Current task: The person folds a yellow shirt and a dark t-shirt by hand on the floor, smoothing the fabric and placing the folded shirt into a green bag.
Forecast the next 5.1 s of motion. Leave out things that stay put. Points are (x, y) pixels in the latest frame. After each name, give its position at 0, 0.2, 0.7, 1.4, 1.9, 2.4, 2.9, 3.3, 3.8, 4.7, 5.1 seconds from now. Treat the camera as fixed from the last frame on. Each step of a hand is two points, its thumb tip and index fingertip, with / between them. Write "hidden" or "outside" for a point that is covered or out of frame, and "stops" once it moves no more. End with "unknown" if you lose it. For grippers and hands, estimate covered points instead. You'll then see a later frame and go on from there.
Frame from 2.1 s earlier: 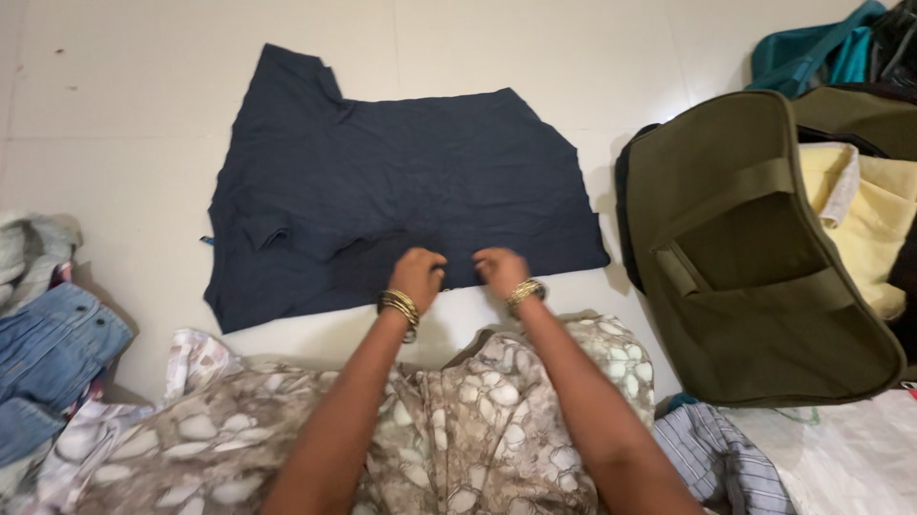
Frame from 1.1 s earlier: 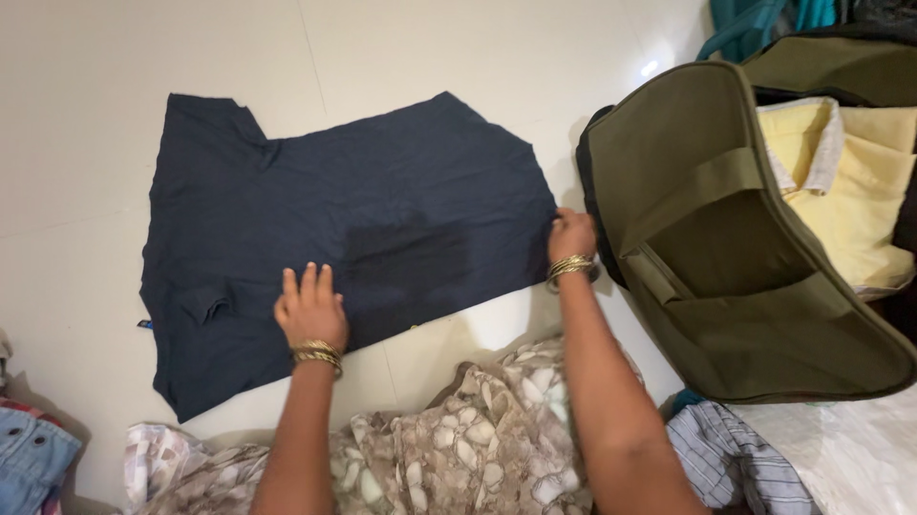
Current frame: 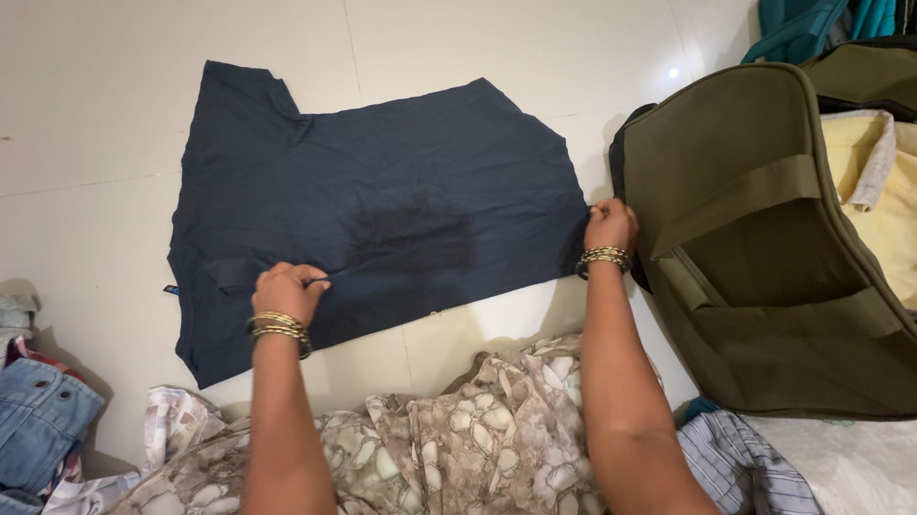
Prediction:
dark navy t-shirt: (378, 215) (379, 215) (384, 214) (377, 222) (366, 220) (373, 203) (390, 196) (390, 195) (376, 199) (376, 200) (368, 197)
left hand: (326, 283)/(320, 274) (316, 263)/(309, 250) (439, 292)/(431, 282) (449, 292)/(427, 253) (463, 273)/(456, 236) (444, 273)/(410, 233) (361, 305)/(324, 279) (272, 303)/(221, 267) (232, 335)/(207, 335) (203, 340)/(208, 338) (311, 335)/(303, 322)
right hand: (594, 212)/(598, 210) (591, 206)/(598, 201) (499, 256)/(506, 253) (477, 267)/(498, 231) (468, 250)/(468, 227) (553, 208)/(589, 190) (392, 291)/(396, 253) (398, 291)/(399, 254) (402, 289)/(401, 251) (402, 288)/(402, 252) (351, 314)/(335, 308)

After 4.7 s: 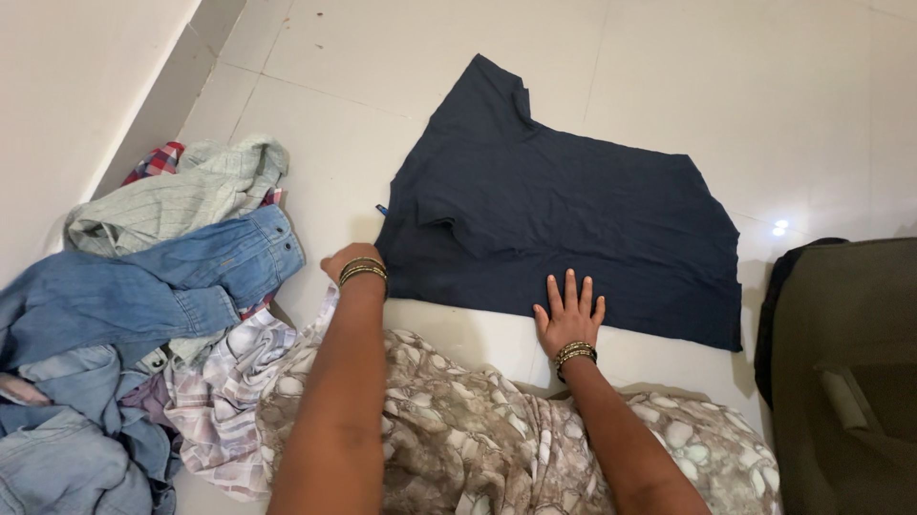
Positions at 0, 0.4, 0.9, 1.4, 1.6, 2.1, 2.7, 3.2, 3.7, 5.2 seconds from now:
left hand: (369, 267)/(369, 267) (448, 307)/(442, 293) (432, 280)/(408, 268) (437, 252)/(432, 245) (418, 233)/(415, 229) (432, 223)/(442, 243) (430, 220)/(414, 221) (423, 239)/(402, 242) (399, 251)/(382, 236) (453, 259)/(433, 227)
right hand: (537, 306)/(551, 277) (490, 306)/(480, 295) (495, 289)/(497, 274) (477, 271)/(468, 251) (485, 251)/(474, 236) (488, 231)/(500, 217) (498, 262)/(486, 261) (497, 257)/(493, 249) (506, 263)/(508, 247) (499, 274)/(517, 248)

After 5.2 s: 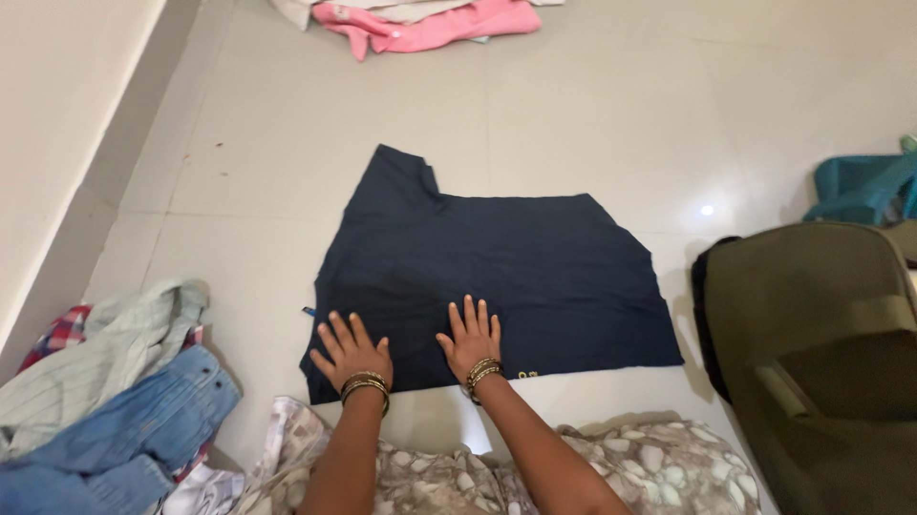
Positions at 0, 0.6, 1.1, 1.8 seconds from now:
dark navy t-shirt: (481, 286) (502, 300) (448, 288) (502, 293)
left hand: (388, 334)/(361, 307) (442, 337)/(413, 312) (472, 342)/(449, 308) (475, 343)/(462, 311)
right hand: (438, 334)/(450, 303) (536, 335)/(544, 304) (517, 350)/(522, 314) (563, 329)/(571, 297)

